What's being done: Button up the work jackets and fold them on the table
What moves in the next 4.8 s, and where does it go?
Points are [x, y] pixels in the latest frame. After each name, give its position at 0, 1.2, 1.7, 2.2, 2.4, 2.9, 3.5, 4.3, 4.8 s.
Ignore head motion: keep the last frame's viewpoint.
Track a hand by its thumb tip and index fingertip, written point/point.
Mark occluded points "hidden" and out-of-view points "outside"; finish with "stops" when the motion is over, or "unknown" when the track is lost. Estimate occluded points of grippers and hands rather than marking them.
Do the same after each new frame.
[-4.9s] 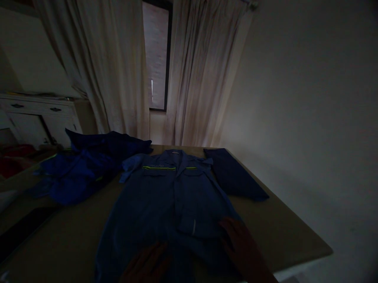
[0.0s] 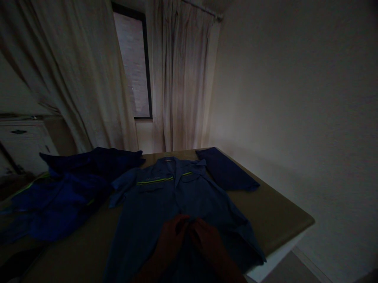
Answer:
left hand: [187, 222]/[191, 218] [185, 229]/[191, 213] [177, 225]/[182, 217] [173, 206]/[177, 202] [174, 204]/[177, 200] [174, 205]/[177, 200] [174, 205]/[177, 203] stops
right hand: [192, 231]/[189, 232] [195, 216]/[193, 214] [179, 215]/[178, 215] [181, 218]/[178, 214] [184, 216]/[181, 216] [181, 217]/[179, 214] [181, 214]/[182, 214] [182, 218]/[181, 213] [181, 213]/[178, 210]

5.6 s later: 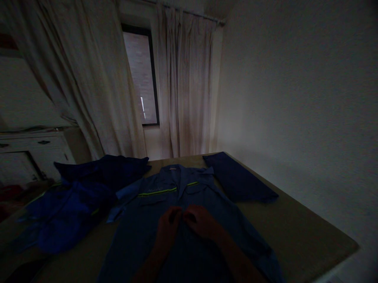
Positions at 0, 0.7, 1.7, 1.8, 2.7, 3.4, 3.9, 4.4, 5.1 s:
left hand: [181, 211]/[183, 211] [179, 225]/[178, 209] [176, 197]/[178, 199] [176, 198]/[178, 200] [174, 198]/[175, 198] [175, 196]/[176, 197] [177, 196]/[178, 195] [181, 202]/[181, 194] [179, 208]/[182, 199]
right hand: [185, 220]/[183, 220] [184, 208]/[180, 203] [179, 201]/[178, 202] [179, 199]/[178, 202] [178, 203]/[177, 204] [177, 204]/[176, 205] [180, 200]/[180, 202] [181, 193]/[183, 189] [186, 224]/[183, 219]

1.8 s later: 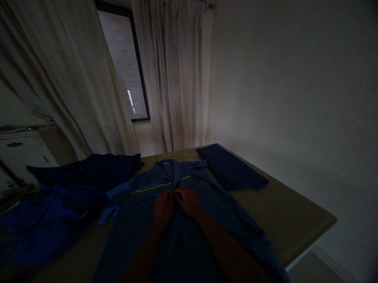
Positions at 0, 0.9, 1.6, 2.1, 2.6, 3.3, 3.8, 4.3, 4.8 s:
left hand: [171, 193]/[173, 194] [169, 193]/[170, 192] [170, 191]/[171, 192] [172, 191]/[173, 190] [176, 196]/[176, 188] [174, 202]/[177, 193] outside/[190, 265] [182, 241]/[183, 245] [180, 250]/[183, 244]
right hand: [174, 194]/[174, 196] [173, 197]/[173, 198] [173, 198]/[172, 199] [175, 194]/[175, 196] [176, 187]/[178, 183] [182, 218]/[179, 213] [206, 277]/[203, 271] [191, 250]/[191, 239] [194, 237]/[190, 232]

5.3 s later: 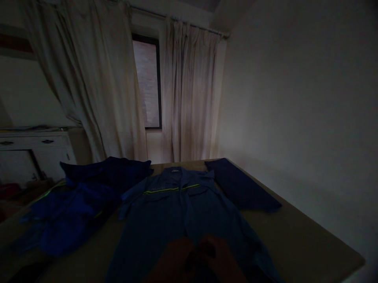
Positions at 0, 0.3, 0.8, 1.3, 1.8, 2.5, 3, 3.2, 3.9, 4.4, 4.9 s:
left hand: [189, 265]/[193, 261] [191, 265]/[196, 259] [196, 263]/[199, 259] [197, 262]/[198, 264] [192, 266]/[194, 266] stops
right hand: [196, 254]/[198, 253] [200, 258]/[198, 251] [198, 256]/[199, 254] [196, 258]/[198, 256] [196, 254]/[196, 254] [196, 258]/[198, 260] [200, 261]/[198, 259] [202, 262]/[199, 259] [203, 264]/[199, 261] [202, 265]/[198, 259] [201, 269]/[195, 262]

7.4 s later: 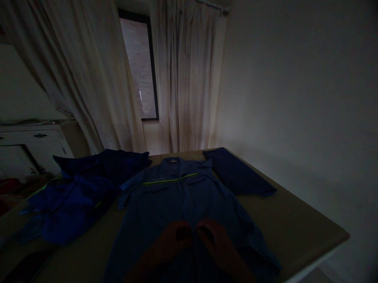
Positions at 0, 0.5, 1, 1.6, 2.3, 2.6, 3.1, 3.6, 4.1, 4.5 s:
left hand: [190, 242]/[192, 240] [191, 239]/[190, 240] [186, 239]/[191, 240] [191, 240]/[188, 245] [190, 236]/[191, 241] [190, 239]/[191, 242] [194, 245]/[194, 243] [194, 247]/[195, 244] [197, 250]/[191, 249] [197, 256]/[196, 250]
right hand: [199, 230]/[196, 230] [198, 231]/[197, 232] [196, 236]/[196, 236] [197, 239]/[194, 236] [196, 236]/[192, 238] [196, 236]/[191, 235] [196, 240]/[191, 240] [198, 237]/[195, 239] [196, 240]/[194, 242] [196, 235]/[195, 240]

